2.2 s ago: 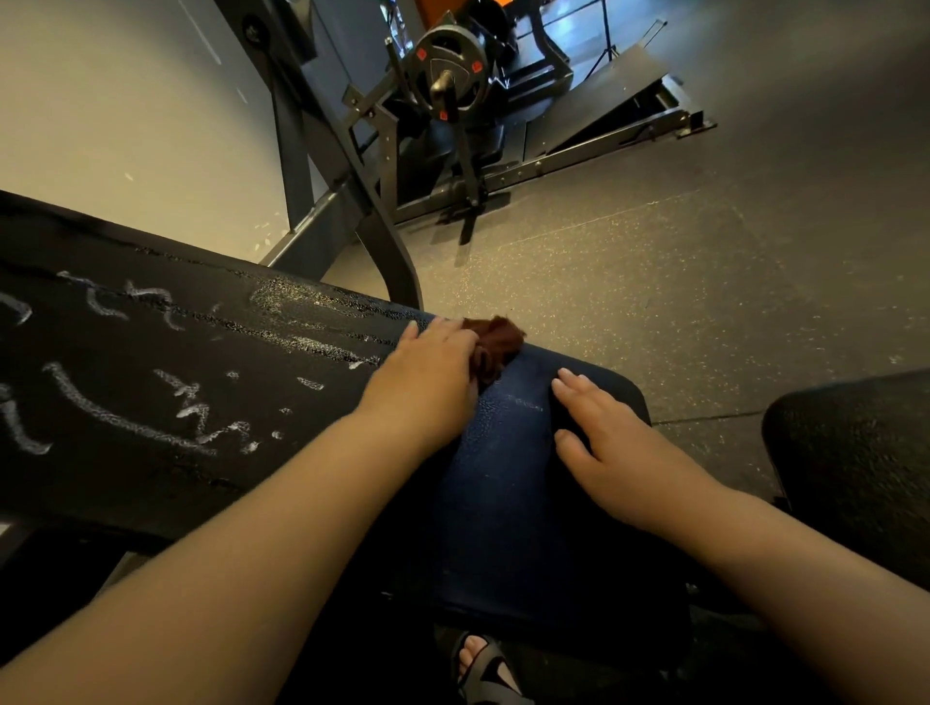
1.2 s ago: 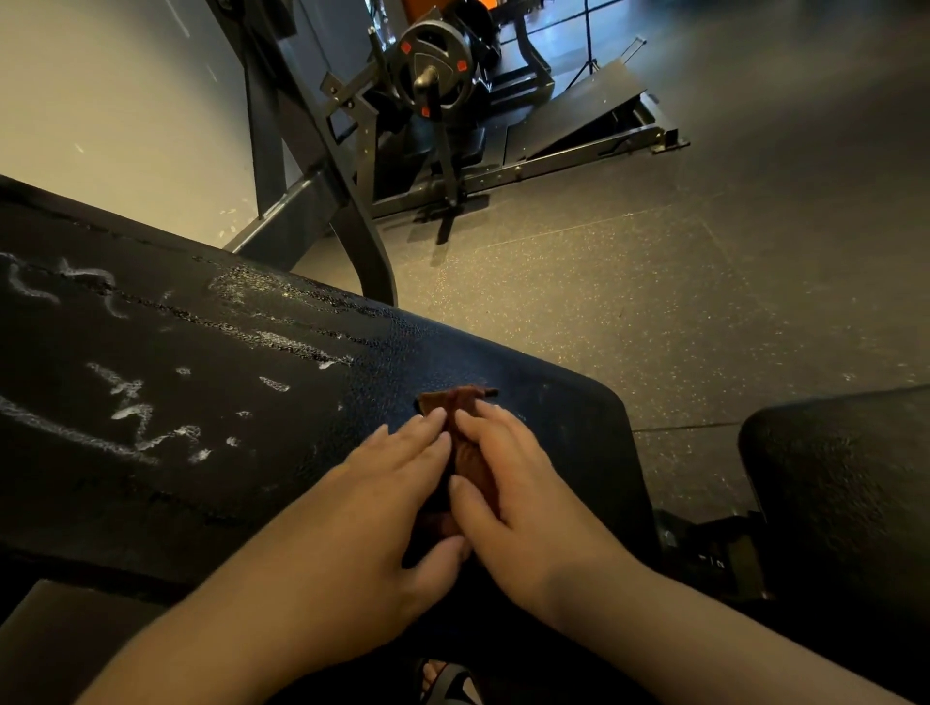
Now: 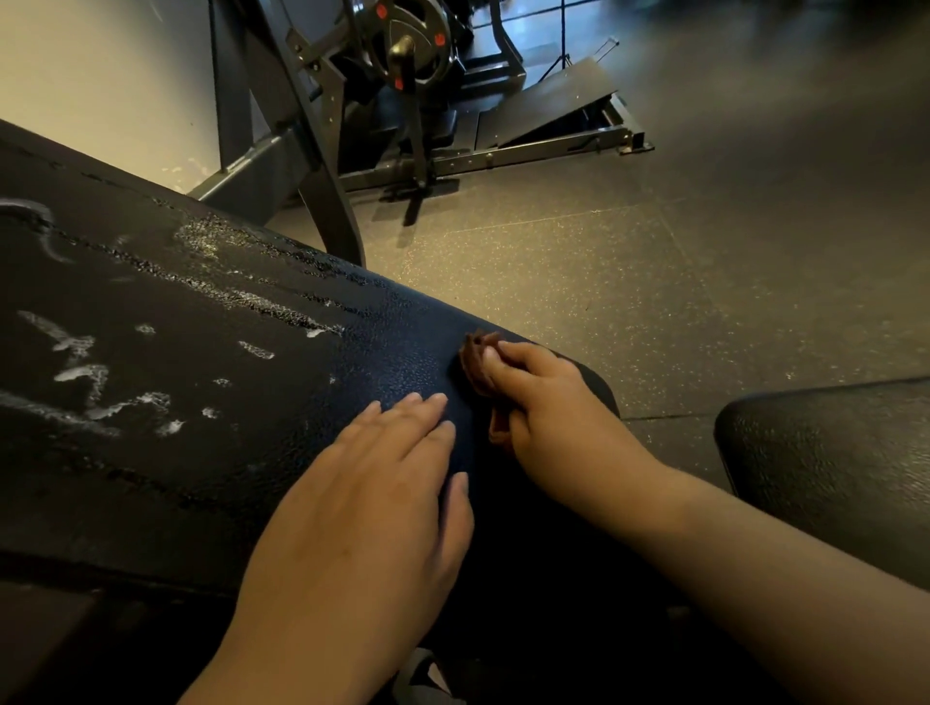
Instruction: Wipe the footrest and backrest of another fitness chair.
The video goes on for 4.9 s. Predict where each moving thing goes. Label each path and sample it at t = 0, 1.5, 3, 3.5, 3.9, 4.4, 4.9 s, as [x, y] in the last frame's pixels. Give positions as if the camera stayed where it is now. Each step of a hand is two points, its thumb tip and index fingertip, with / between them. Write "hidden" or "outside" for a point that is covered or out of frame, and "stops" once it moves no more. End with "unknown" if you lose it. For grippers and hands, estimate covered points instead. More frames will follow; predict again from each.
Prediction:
small brown cleaning cloth: [484, 375] [485, 424] [569, 400] [513, 393] [539, 393] [504, 411] [478, 422]
left hand: [459, 488]/[446, 452] [448, 496]/[443, 467] [461, 511]/[466, 478] [455, 511]/[461, 473] [454, 508]/[472, 480] [374, 469]/[397, 453] [377, 502]/[394, 466]
right hand: [500, 399]/[473, 347] [487, 491]/[467, 400] [574, 439]/[531, 397] [533, 445]/[492, 381] [559, 440]/[518, 387] [527, 468]/[489, 400] [507, 488]/[464, 409]

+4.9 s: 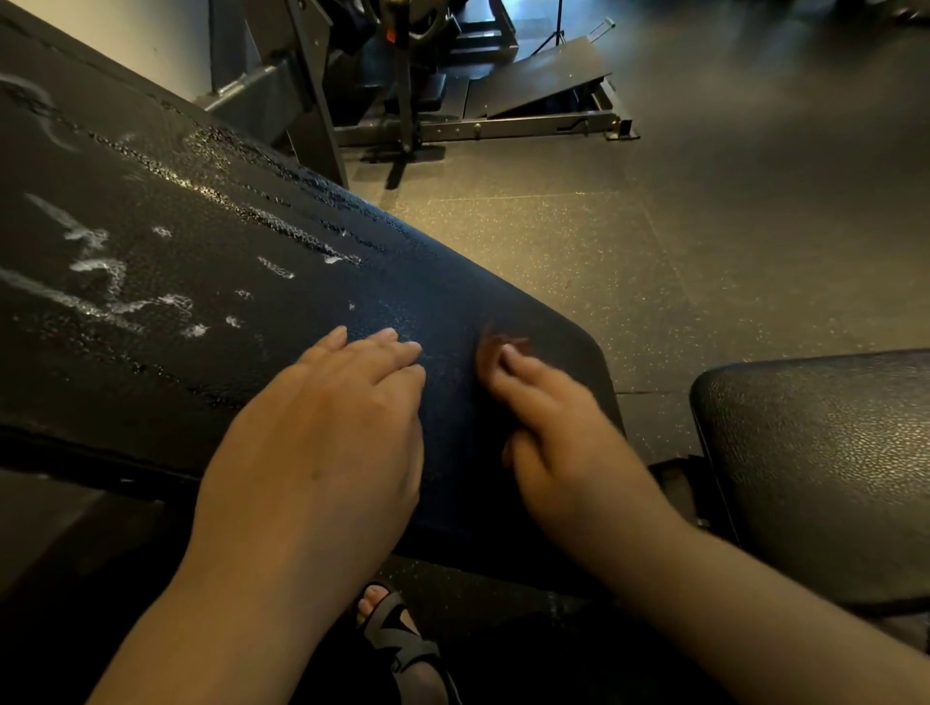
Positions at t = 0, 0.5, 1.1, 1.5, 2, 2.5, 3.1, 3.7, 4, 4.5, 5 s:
small brown cleaning cloth: [494, 359] [459, 368] [518, 333] [437, 309] [396, 255] [412, 298] [398, 335] [422, 359] [406, 364] [405, 406] [366, 444]
left hand: [399, 424]/[412, 395] [397, 421]/[414, 385] [392, 424]/[410, 392] [383, 408]/[398, 395] [379, 413]/[390, 390] [361, 414]/[373, 385] [362, 416]/[373, 387] [362, 420]/[374, 391] [362, 422]/[373, 390] [355, 426]/[367, 398] [306, 449]/[329, 408]
right hand: [518, 422]/[481, 346] [495, 450]/[443, 384] [553, 381]/[514, 337] [472, 358]/[429, 309] [430, 301]/[394, 260] [455, 351]/[403, 295] [437, 418]/[374, 360] [478, 427]/[416, 382] [449, 452]/[391, 388] [453, 499]/[392, 431] [403, 539]/[354, 460]

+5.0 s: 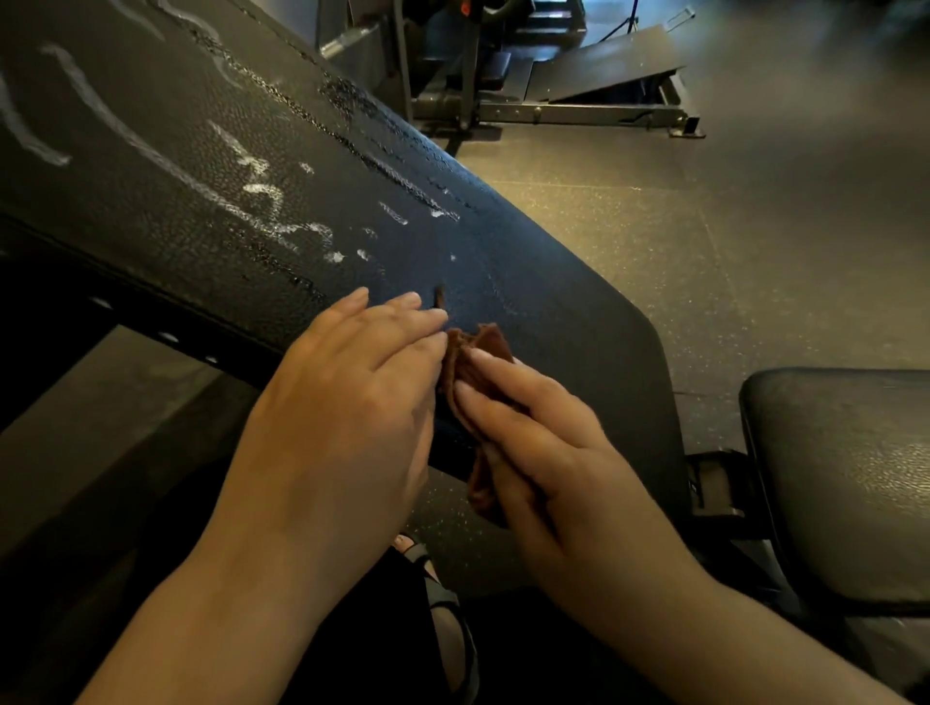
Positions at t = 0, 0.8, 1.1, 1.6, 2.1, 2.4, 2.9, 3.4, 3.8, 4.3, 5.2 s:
small brown cleaning cloth: [471, 375] [474, 359] [487, 329] [513, 313] [492, 251] [443, 233] [475, 198] [497, 194] [526, 198] [507, 196] [434, 215]
left hand: [422, 371]/[438, 341] [404, 392]/[419, 357] [399, 396]/[417, 359] [406, 392]/[421, 357] [414, 368]/[436, 355] [416, 360]/[437, 334] [451, 314]/[461, 295] [457, 343]/[459, 305] [455, 336]/[458, 305] [463, 326]/[457, 288] [458, 349]/[466, 318]
right hand: [496, 460]/[458, 387] [479, 423]/[459, 357] [511, 375]/[479, 324] [524, 375]/[492, 307] [503, 300]/[467, 249] [477, 292]/[423, 234] [487, 241]/[461, 194] [502, 228]/[478, 187] [529, 226]/[503, 203] [511, 235]/[480, 204] [472, 265]/[419, 217]

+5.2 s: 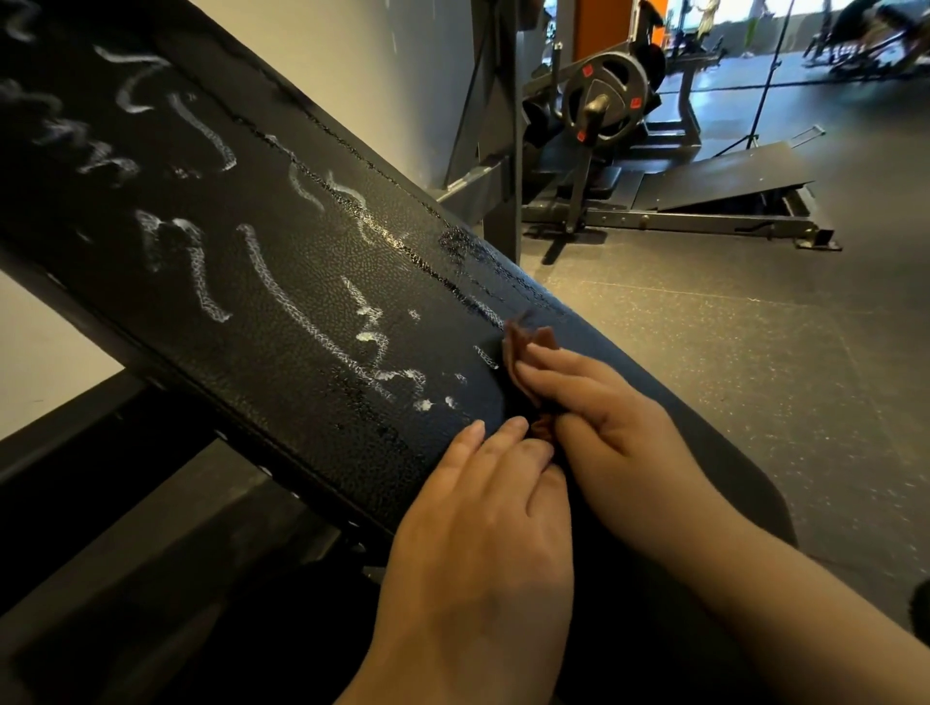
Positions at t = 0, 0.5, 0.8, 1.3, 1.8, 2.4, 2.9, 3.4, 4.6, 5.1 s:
small brown cleaning cloth: [525, 360] [509, 369] [523, 354] [531, 368] [566, 360] [525, 369] [532, 356] [428, 327] [535, 395] [529, 380]
left hand: [533, 506]/[545, 472] [536, 500]/[548, 480] [531, 510]/[545, 489] [539, 506]/[550, 479] [540, 507]/[551, 481] [543, 512]/[549, 458] [636, 498]/[605, 346] [462, 431]/[431, 389] [534, 527]/[539, 477] [552, 489]/[552, 470]
right hand: [558, 413]/[509, 362] [559, 423]/[499, 378] [542, 406]/[501, 360] [581, 413]/[524, 366] [597, 398]/[561, 345] [559, 431]/[513, 373] unknown

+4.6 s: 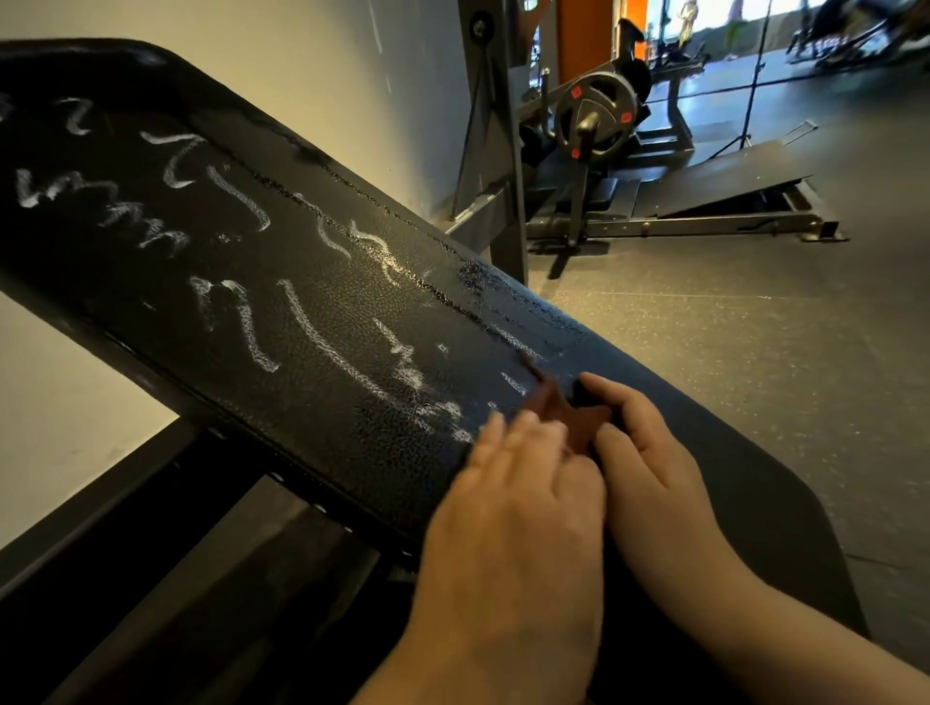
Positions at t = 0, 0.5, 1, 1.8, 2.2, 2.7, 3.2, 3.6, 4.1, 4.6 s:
small brown cleaning cloth: [564, 416] [557, 401] [556, 435] [545, 434] [536, 395] [522, 406] [513, 393] [518, 413] [515, 425] [520, 393]
left hand: [576, 543]/[576, 494] [588, 505]/[586, 487] [551, 543]/[514, 393] [555, 558]/[496, 407] [517, 471]/[505, 406] [486, 449]/[496, 419] [471, 457]/[480, 411] [474, 457]/[467, 421] [469, 462]/[463, 419] [468, 483]/[467, 460]
right hand: [595, 414]/[575, 369] [622, 440]/[569, 392] [540, 502]/[533, 378] [519, 455]/[505, 420] [534, 464]/[495, 401] [488, 459]/[484, 389] [497, 439]/[499, 369] [504, 444]/[515, 371] [496, 485]/[502, 383] [517, 429]/[524, 357]

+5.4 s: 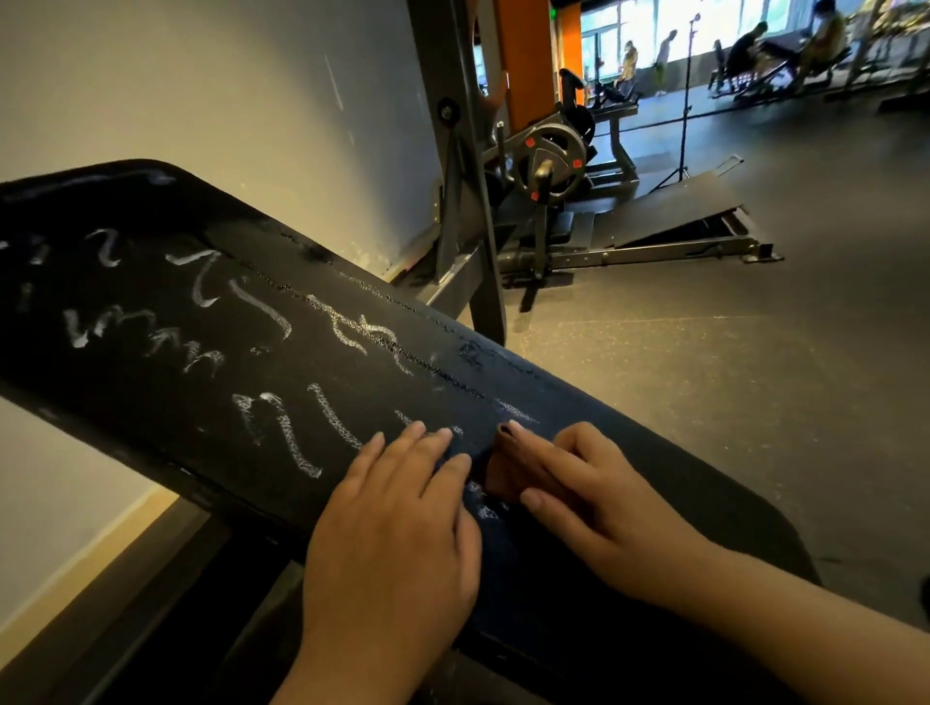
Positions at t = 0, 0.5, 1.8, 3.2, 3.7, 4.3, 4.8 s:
small brown cleaning cloth: [506, 465] [527, 414] [517, 402] [515, 431] [500, 425] [517, 409] [485, 464]
right hand: [528, 506]/[509, 421] [549, 439]/[532, 379] [536, 422]/[515, 378] [524, 465]/[504, 419] [522, 444]/[495, 404] [527, 428]/[513, 383] [503, 502]/[475, 438]

